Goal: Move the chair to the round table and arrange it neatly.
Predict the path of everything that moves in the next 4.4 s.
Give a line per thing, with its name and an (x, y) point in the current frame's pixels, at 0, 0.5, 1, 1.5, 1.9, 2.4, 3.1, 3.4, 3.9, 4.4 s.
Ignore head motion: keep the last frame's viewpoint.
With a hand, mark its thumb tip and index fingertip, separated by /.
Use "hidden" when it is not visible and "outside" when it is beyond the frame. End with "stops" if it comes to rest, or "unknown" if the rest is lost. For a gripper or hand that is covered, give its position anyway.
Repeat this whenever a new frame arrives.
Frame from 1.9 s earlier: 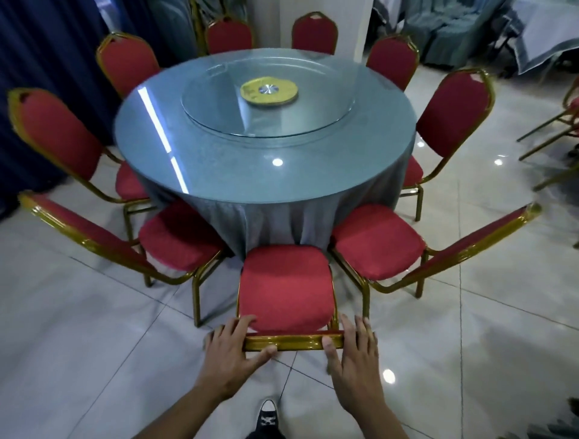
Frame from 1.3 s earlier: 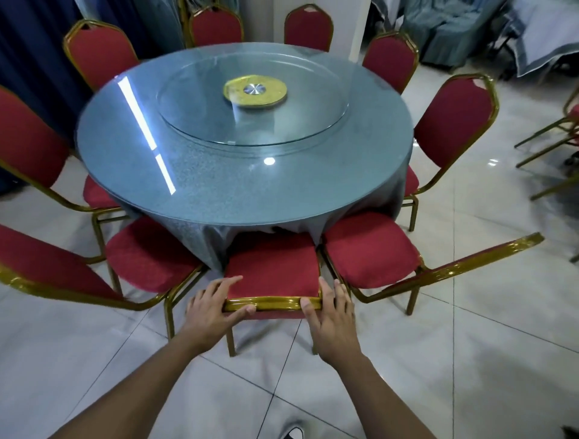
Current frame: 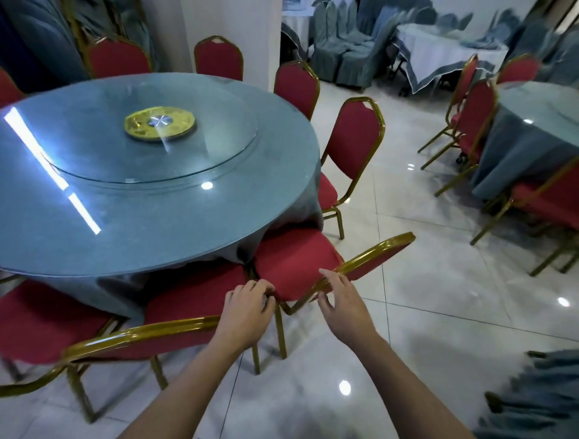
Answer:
red chair with gold frame: (176, 312) (211, 307) (211, 307) (211, 307) (211, 307) (211, 307) (211, 307) (211, 307) (211, 307) (174, 308)
red chair with gold frame: (326, 262) (327, 261) (324, 259) (345, 266) (336, 242) (333, 248) (334, 245) (334, 250) (319, 266) (319, 266)
left hand: (272, 294)/(275, 288) (370, 271)/(357, 255) (383, 248)/(361, 240) (429, 246)/(403, 243) (405, 218)/(377, 217) (386, 234)/(364, 228) (369, 255)/(348, 255) (286, 299)/(259, 290) (221, 339)/(197, 324) outside
right hand: (319, 292)/(321, 268) (418, 261)/(417, 240) (411, 241)/(409, 221) (428, 233)/(421, 209) (406, 209)/(397, 192) (397, 227)/(391, 209) (392, 212)/(382, 214) (377, 225)/(372, 228) (292, 252)/(285, 245) (106, 350)/(104, 330)

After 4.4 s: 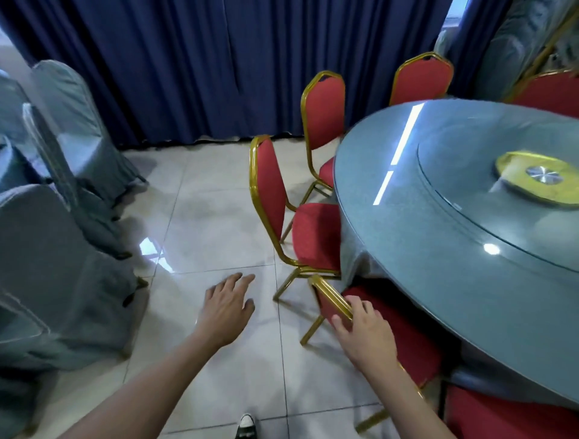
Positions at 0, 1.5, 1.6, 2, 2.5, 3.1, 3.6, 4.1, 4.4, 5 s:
red chair with gold frame: (375, 326) (329, 291) (329, 293) (340, 300) (331, 315) stops
red chair with gold frame: (507, 418) (507, 418) (507, 418) (507, 418) (507, 418) outside outside outside outside outside
right hand: (334, 313)/(344, 299) (281, 256)/(298, 264) (280, 254)/(297, 262) (309, 301)/(318, 311) outside outside outside outside outside unknown

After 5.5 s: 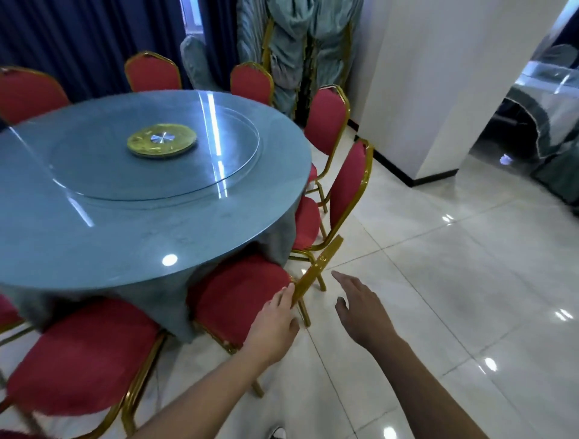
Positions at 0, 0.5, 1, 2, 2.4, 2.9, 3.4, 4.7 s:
red chair with gold frame: (262, 290) (266, 287) (258, 296) (218, 347) (218, 347) (218, 347) hidden hidden
red chair with gold frame: (337, 197) (337, 197) (337, 197) (318, 201) (308, 208) (304, 227) stops
red chair with gold frame: (325, 125) (325, 125) (325, 125) (325, 125) (325, 125) (325, 125) (315, 130) (293, 160)
left hand: (298, 313)/(292, 279) (290, 302)/(296, 281) (296, 305)/(296, 290) (391, 166)/(383, 155) (387, 128)/(382, 119) (384, 97)/(378, 92) (358, 89)/(350, 87) (309, 71)/(306, 76)
right hand: (335, 294)/(334, 267) (333, 266)/(327, 239) (331, 270)/(315, 255) (401, 158)/(391, 149) (392, 125)/(385, 116) (380, 93)/(375, 85) (353, 85)/(347, 77) (303, 72)/(296, 69)

